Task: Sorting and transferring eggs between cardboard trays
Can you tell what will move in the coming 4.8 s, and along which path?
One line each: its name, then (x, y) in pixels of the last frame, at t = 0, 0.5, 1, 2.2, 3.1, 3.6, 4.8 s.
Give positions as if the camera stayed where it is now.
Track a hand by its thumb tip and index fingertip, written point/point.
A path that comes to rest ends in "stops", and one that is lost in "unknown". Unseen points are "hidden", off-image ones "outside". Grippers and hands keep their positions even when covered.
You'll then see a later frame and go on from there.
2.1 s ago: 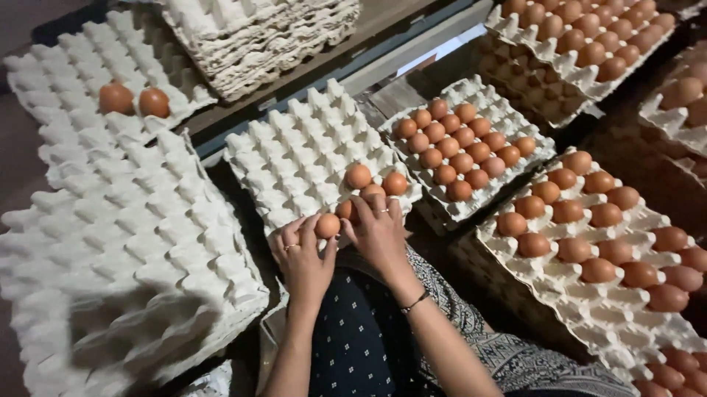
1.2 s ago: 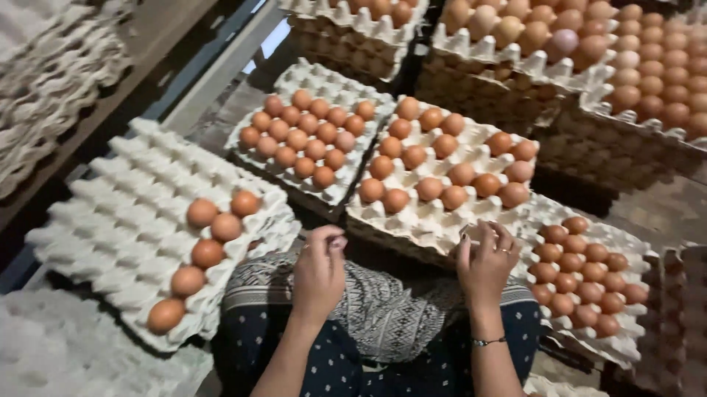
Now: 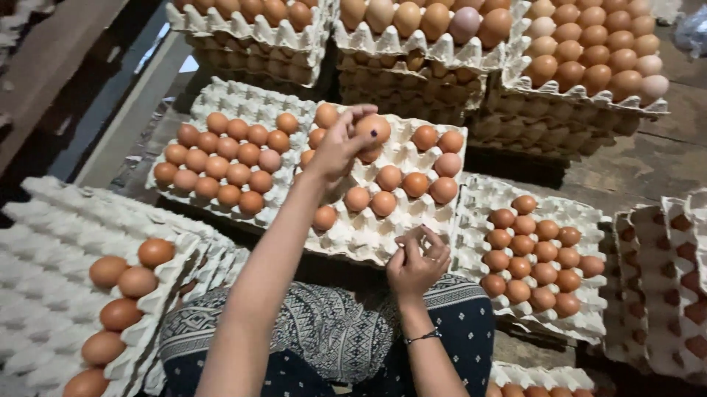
brown egg: (372, 130) (316, 270) (304, 319) (74, 290) (83, 301) stops
left hand: (377, 137)/(372, 108) (314, 243)/(317, 250) (278, 277)/(290, 302) (211, 303)/(210, 289) (235, 302)/(233, 292) (220, 301)/(227, 298) (220, 303)/(227, 300)
right hand: (407, 245)/(396, 245) (400, 249)/(393, 249) (364, 279)/(365, 270) (81, 311)/(69, 271) (315, 234)/(314, 215) (313, 242)/(307, 205) (346, 218)/(352, 200)

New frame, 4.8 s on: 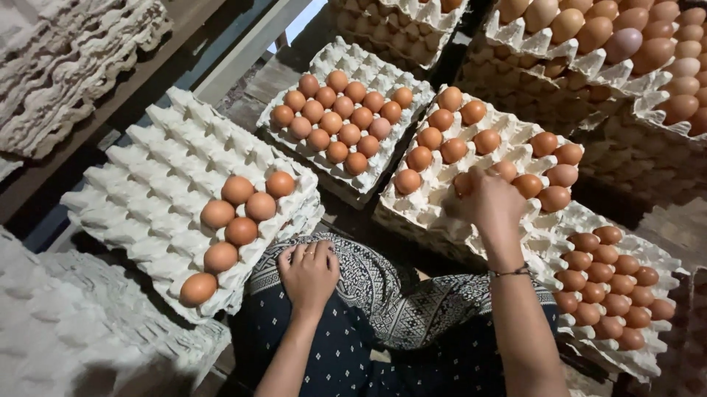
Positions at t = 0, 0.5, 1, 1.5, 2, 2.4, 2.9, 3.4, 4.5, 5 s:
brown egg: hidden (419, 246) (407, 176) (384, 142) (360, 108) (341, 81) (250, 160) (194, 231) (200, 241) (200, 241)
light brown egg: (466, 183) (407, 208) (387, 147) (409, 68) (410, 77) (415, 81) stops
brown egg: (407, 181) (407, 181) (407, 181) (407, 181) (407, 181) (407, 181) (407, 181) (407, 181) (420, 180) (435, 222)
right hand: (464, 201)/(472, 186) (419, 219)/(412, 185) (397, 157)/(398, 138) (405, 73)/(419, 74) (415, 67)/(424, 65) (347, 97)/(335, 74) (268, 170)/(247, 148) (212, 227)/(186, 218) (415, 189)/(429, 173) (423, 221)/(427, 211)

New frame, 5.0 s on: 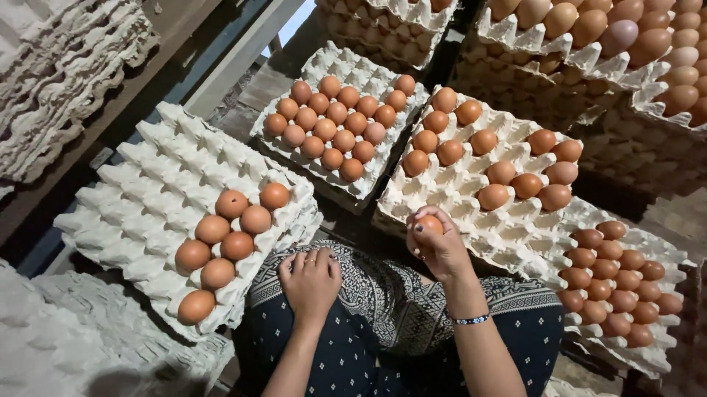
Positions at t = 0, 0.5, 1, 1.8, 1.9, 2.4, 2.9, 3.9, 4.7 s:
brown egg: (429, 226) (395, 164) (324, 75) (304, 70) (317, 74) stops
brown egg: (443, 100) (443, 100) (443, 100) (443, 100) (443, 100) (443, 100) (442, 100) (517, 297) (580, 245)
brown egg: (555, 197) (555, 197) (555, 197) (555, 197) (555, 197) (555, 197) (555, 197) (555, 197) (578, 213)
left hand: (325, 258)/(331, 256) (325, 256)/(326, 251) (329, 258)/(328, 250) (328, 257)/(329, 252) (329, 256)/(330, 251) (328, 259)/(331, 253) (326, 258)/(331, 253) (333, 256)/(334, 253) (362, 254)/(363, 248)
right hand: (416, 226)/(420, 215) (403, 167)/(399, 148) (333, 87)/(326, 62) (312, 62)/(312, 68) (338, 74)/(324, 34) (507, 105)/(498, 92) (452, 111)/(436, 97) (519, 278)/(507, 283) (569, 231)/(591, 202)

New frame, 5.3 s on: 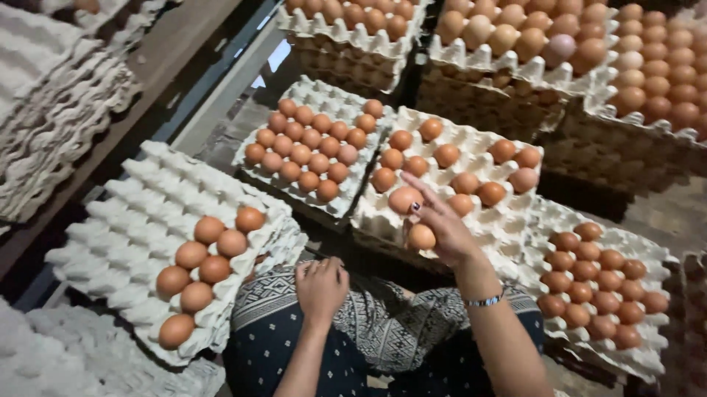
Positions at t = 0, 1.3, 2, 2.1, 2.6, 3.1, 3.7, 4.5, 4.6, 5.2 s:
brown egg: (421, 236) (318, 120) (226, 213) (225, 211) (221, 204) stops
brown egg: (404, 200) hidden (343, 112) stops
brown egg: (415, 167) (415, 167) (415, 167) (415, 167) (415, 167) (419, 171) (423, 210) (431, 275) (410, 283) (278, 289)
light brown egg: (461, 204) (461, 204) (461, 204) (461, 204) (461, 204) (461, 208) (462, 212) (398, 274) (379, 284) (183, 318)
left hand: (338, 269)/(339, 269) (345, 267)/(345, 266) (345, 272)/(341, 273) (344, 271)/(341, 274) (351, 276)/(347, 278) (344, 268)/(345, 270) (340, 268)/(341, 272) (354, 267)/(371, 262) (359, 273)/(375, 265) (195, 322)/(173, 305)
right hand: (415, 205)/(407, 175) (332, 117)/(314, 103) (234, 216)/(221, 213) (236, 216)/(223, 210) (301, 212)/(294, 184) (419, 187)/(416, 163) (470, 214)/(477, 215) (409, 294)/(407, 259) (389, 301)/(383, 270) (282, 301)/(274, 272)

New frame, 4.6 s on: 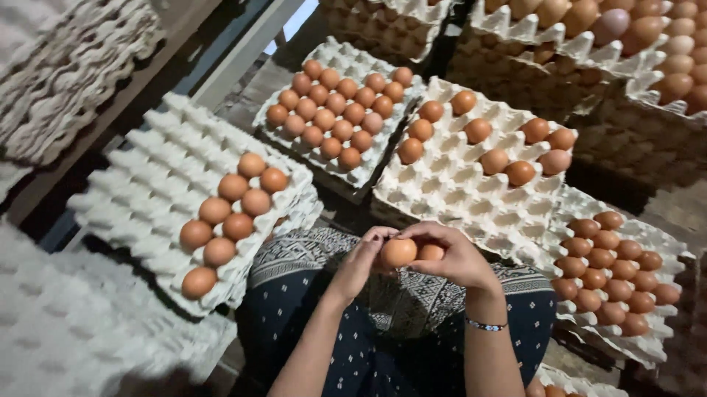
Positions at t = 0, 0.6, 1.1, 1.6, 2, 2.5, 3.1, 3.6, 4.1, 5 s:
brown egg: (431, 253) (306, 247) (202, 219) (171, 226) (182, 230) (178, 247) (175, 257) stops
light brown egg: (399, 253) (208, 268) (173, 243) (161, 248) (157, 249) (150, 231) (154, 232) (154, 241) stops
brown egg: (421, 130) (421, 130) (421, 130) (421, 130) (421, 130) (421, 130) (421, 130) (421, 130) (416, 126) (175, 208)
left hand: (379, 240)/(394, 235) (218, 274)/(195, 257) (188, 242)/(162, 233) (164, 247)/(140, 241) (161, 248)/(155, 238) (164, 228)/(138, 219) (166, 236)/(147, 220) (156, 240)/(148, 225) (154, 244)/(144, 228) (168, 240)/(146, 221)
right hand: (408, 269)/(404, 238) (304, 261)/(297, 232) (203, 237)/(187, 199) (179, 238)/(155, 210) (186, 246)/(169, 218) (188, 247)/(163, 227) (436, 186)/(439, 172) (401, 140)/(419, 134) (420, 140)/(427, 120) (186, 221)/(166, 192)

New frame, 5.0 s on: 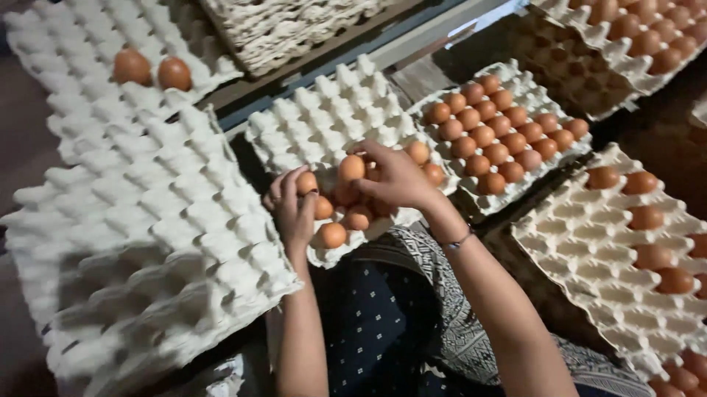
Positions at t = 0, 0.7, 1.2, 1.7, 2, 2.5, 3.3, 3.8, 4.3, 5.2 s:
brown egg: hidden hidden (397, 148) (477, 214) (592, 334) outside (684, 377) stops
brown egg: (351, 169) (329, 168) (329, 178) stops
light brown egg: (652, 257) (652, 257) (652, 257) (652, 257) (652, 257) (652, 257) (652, 257) (652, 257) (656, 272) (583, 306)
pinkish egg: outside outside outside outside outside outside outside outside outside (656, 342)
left hand: (319, 191)/(309, 166) (328, 217)/(319, 192) (328, 221)/(323, 197) (319, 228)/(317, 204) (360, 255)/(353, 244) (515, 347)/(533, 331) (612, 355)/(633, 348) (694, 308)/outside (706, 298)/outside (627, 290)/(652, 289)
right hand: (357, 185)/(352, 152) (334, 167)/(331, 157) (400, 159)/(395, 127) (483, 227)/(486, 196) (599, 349)/(615, 327) outside outside outside outside outside/(686, 328)

